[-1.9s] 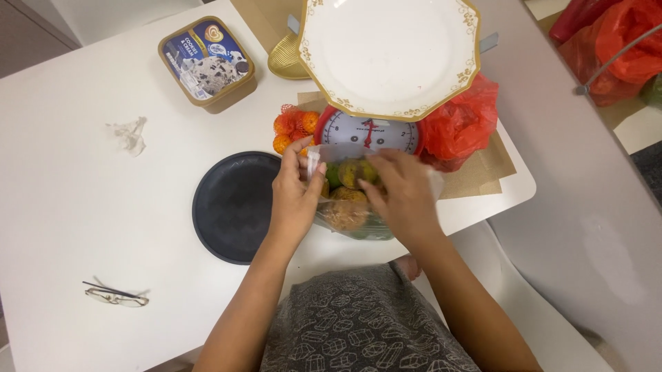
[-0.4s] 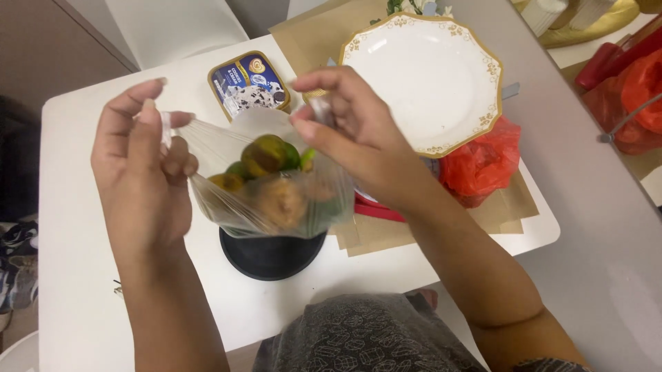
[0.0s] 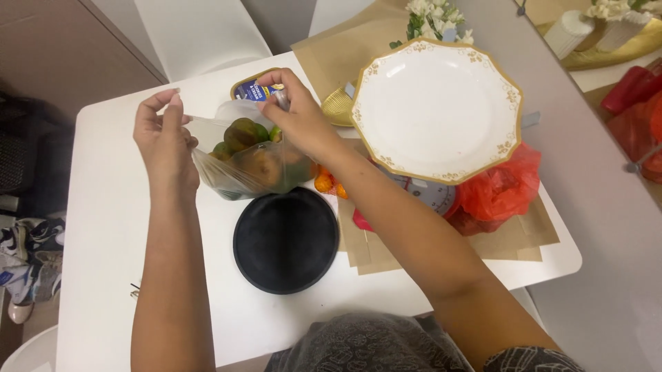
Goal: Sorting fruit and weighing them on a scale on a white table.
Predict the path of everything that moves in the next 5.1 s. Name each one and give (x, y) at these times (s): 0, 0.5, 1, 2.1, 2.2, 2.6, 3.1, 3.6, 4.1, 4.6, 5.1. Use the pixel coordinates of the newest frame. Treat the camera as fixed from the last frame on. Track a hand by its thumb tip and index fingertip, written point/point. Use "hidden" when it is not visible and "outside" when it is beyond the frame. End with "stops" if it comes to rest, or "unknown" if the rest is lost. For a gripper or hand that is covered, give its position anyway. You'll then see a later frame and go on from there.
red net bag of small oranges: (329, 183) (329, 183) (329, 183) (336, 186) (335, 187) (314, 196) (390, 137) (484, 103) (492, 113) (492, 113) (478, 113)
left hand: (177, 98)/(177, 97) (182, 111)/(182, 108) (204, 127)/(208, 123) (292, 237)/(276, 224) (297, 239)/(284, 225) (300, 239)/(285, 224) (352, 172)/(331, 128) (414, 143)/(399, 107) (400, 128)/(401, 104) (397, 124)/(403, 104) (390, 129)/(398, 107)
right hand: (259, 107)/(259, 84) (251, 105)/(255, 90) (269, 114)/(269, 109) (329, 189)/(321, 179) (327, 190)/(320, 178) (317, 182)/(321, 162) (397, 79)/(403, 58) (491, 56)/(503, 44) (521, 79)/(560, 48) (554, 96)/(602, 59) (487, 97)/(506, 74)

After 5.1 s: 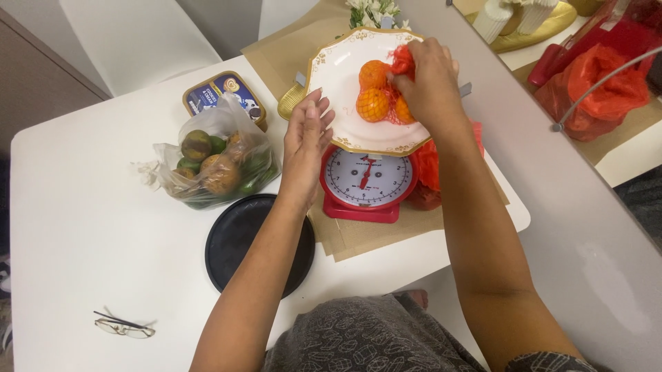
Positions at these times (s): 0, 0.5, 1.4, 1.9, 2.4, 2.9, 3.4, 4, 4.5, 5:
red net bag of small oranges: (388, 91) (299, 134) (284, 182) (301, 177) stops
red plastic bag with rolled rim: (430, 163) (430, 163) (430, 163) (430, 163) (450, 141) (454, 147) (317, 212) (324, 218) (317, 218) (309, 219)
left hand: (310, 109)/(319, 92) (238, 167)/(256, 153) (277, 205)/(289, 203) (241, 183)/(248, 186) unknown
right hand: (396, 77)/(407, 57) (307, 91)/(315, 71) (289, 179)/(284, 163) (317, 215)/(316, 202) (433, 146)/(441, 140) (453, 154)/(455, 156) (280, 252)/(276, 247) (303, 241)/(299, 234) (328, 231)/(326, 218) (349, 235)/(347, 218)

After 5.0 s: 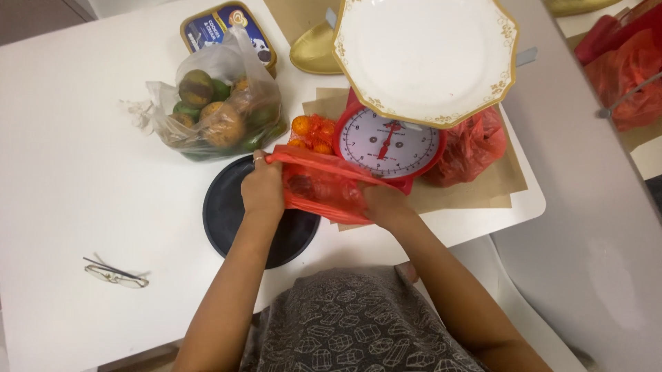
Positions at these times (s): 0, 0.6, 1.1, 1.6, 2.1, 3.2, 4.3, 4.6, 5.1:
red plastic bag with rolled rim: (324, 186) (317, 195) (326, 194) (334, 191) (332, 193) (319, 195) (261, 194) (227, 211) (206, 218)
red plastic bag of brown fruit: (469, 148) (469, 148) (465, 153) (480, 143) (478, 154) (470, 219) (353, 226) (334, 218) (279, 207)
left hand: (277, 178)/(279, 172) (293, 191)/(292, 182) (319, 185)/(315, 166) (321, 190)/(318, 174) (326, 200)/(324, 185) (353, 231)/(351, 213) (217, 222)/(190, 219) (179, 235)/(172, 238) (179, 246)/(170, 251)
right hand: (361, 206)/(361, 188) (345, 190)/(347, 179) (460, 123)/(475, 108) (454, 152)/(465, 129) (491, 130)/(495, 128) (529, 185)/(537, 176) (392, 196)/(391, 177) (376, 192)/(373, 175) (288, 167)/(287, 153)

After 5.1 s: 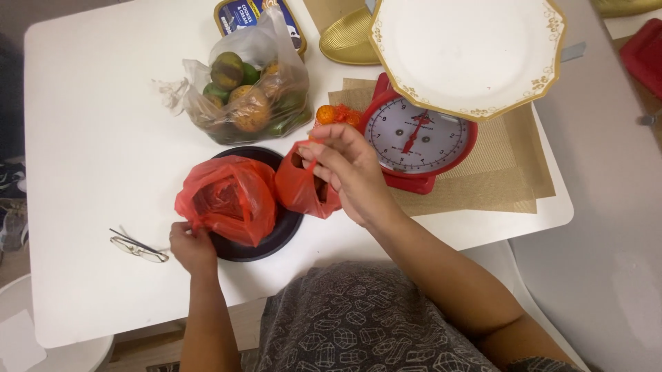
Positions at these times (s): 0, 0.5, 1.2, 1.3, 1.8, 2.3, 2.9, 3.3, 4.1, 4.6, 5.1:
red plastic bag with rolled rim: (228, 198) (218, 202) (235, 197) (234, 187) (317, 175) (390, 210) (388, 210) (392, 195) (378, 201) (383, 196) (387, 193)
red plastic bag of brown fruit: (307, 183) (303, 146) (294, 145) (289, 133) (335, 125) stops
left hand: (199, 224)/(191, 227) (185, 233)/(179, 233) (185, 193)/(175, 202) (180, 182)/(167, 188) (248, 216)/(241, 208) (352, 226)/(341, 204) (353, 211)/(358, 205) (337, 194)/(333, 182) (324, 207)/(336, 181) stops
right hand: (316, 148)/(315, 135) (288, 105)/(288, 92) (297, 135)/(297, 109) (296, 145)/(302, 108) (374, 195)/(377, 172) (426, 216)/(416, 208) (401, 222)/(422, 198) (447, 203)/(446, 191) (402, 226)/(418, 187) (417, 212)/(431, 194) (422, 217)/(437, 193)

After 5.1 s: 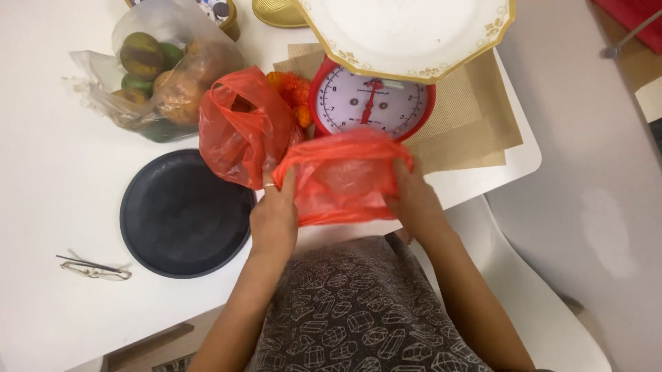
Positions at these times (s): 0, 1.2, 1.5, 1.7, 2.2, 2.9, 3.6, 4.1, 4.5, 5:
red plastic bag of brown fruit: (247, 126) (247, 126) (247, 126) (247, 126) (243, 135) (243, 143) (223, 149) (236, 155) stops
brown oval fruit: hidden hidden hidden hidden hidden (230, 146) (250, 138) (408, 5) outside outside
left hand: (282, 201)/(287, 166) (308, 201)/(319, 181) (305, 199)/(318, 170) (301, 175)/(304, 161) (318, 183)/(310, 160) (222, 167)/(211, 169) (263, 149)/(241, 130) (321, 142)/(310, 116) (314, 20)/outside outside
right hand: (387, 191)/(399, 163) (351, 202)/(340, 158) (367, 215)/(356, 164) (346, 181)/(347, 158) (269, 153)/(255, 136) (283, 160)/(282, 137) (271, 152)/(269, 125) (375, 28)/outside (400, 13)/outside (482, 2)/outside

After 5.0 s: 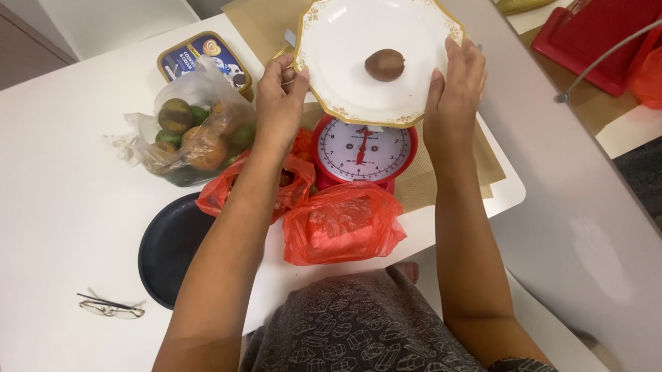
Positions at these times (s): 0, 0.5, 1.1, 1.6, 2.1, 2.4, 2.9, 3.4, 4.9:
brown oval fruit: (385, 65) (385, 65) (383, 84) (345, 221) hidden hidden hidden hidden (358, 226)
brown oval fruit: hidden hidden hidden hidden hidden hidden (267, 174) (263, 171) (379, 98)
left hand: (305, 72)/(294, 57) (297, 102)/(279, 78) (332, 128)/(333, 117) (324, 244)/(322, 230) (296, 209)/(292, 195) (264, 183)/(259, 161) (269, 187)/(263, 163) (270, 181)/(257, 159) (347, 140)/(344, 104)
right hand: (440, 73)/(450, 41) (434, 67)/(430, 47) (371, 109)/(381, 80) (340, 232)/(340, 220) (338, 223)/(339, 216) (310, 228)/(310, 222) (273, 179)/(270, 161) (266, 184)/(260, 153) (423, 95)/(436, 67)

